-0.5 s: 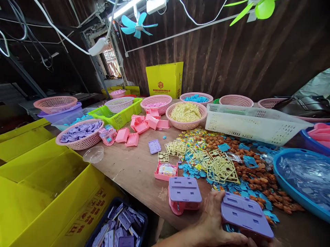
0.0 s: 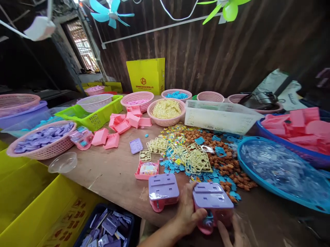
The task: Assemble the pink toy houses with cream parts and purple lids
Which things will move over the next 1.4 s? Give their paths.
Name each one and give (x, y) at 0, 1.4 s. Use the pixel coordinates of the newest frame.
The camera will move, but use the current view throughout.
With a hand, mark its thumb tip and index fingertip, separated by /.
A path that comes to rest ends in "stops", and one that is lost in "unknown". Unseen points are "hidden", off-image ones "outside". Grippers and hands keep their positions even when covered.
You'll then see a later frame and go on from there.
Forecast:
left hand: (205, 212)/(197, 183) (198, 189)/(196, 177)
right hand: (224, 231)/(222, 209) (221, 223)/(232, 206)

